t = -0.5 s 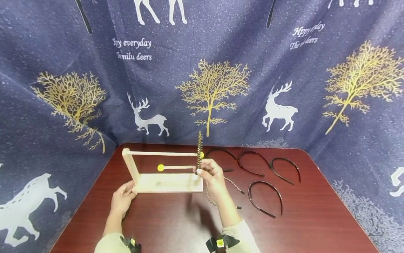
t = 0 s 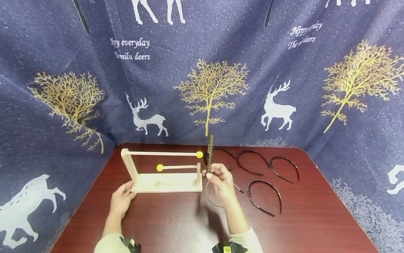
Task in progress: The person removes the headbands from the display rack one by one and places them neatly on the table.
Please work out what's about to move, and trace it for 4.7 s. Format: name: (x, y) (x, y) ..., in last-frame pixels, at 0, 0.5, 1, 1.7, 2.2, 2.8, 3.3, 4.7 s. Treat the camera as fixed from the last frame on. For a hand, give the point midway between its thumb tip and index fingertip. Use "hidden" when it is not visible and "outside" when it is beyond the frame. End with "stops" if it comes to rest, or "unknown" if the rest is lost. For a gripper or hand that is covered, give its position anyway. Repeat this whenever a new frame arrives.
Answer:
gold and black patterned headband: (210, 155) (219, 160) (230, 166) (246, 171) (269, 172) (284, 176) (297, 183) (301, 192)
right hand: (208, 173) (217, 178) (228, 185) (246, 189) (267, 189) (285, 193) (296, 198) (290, 208)

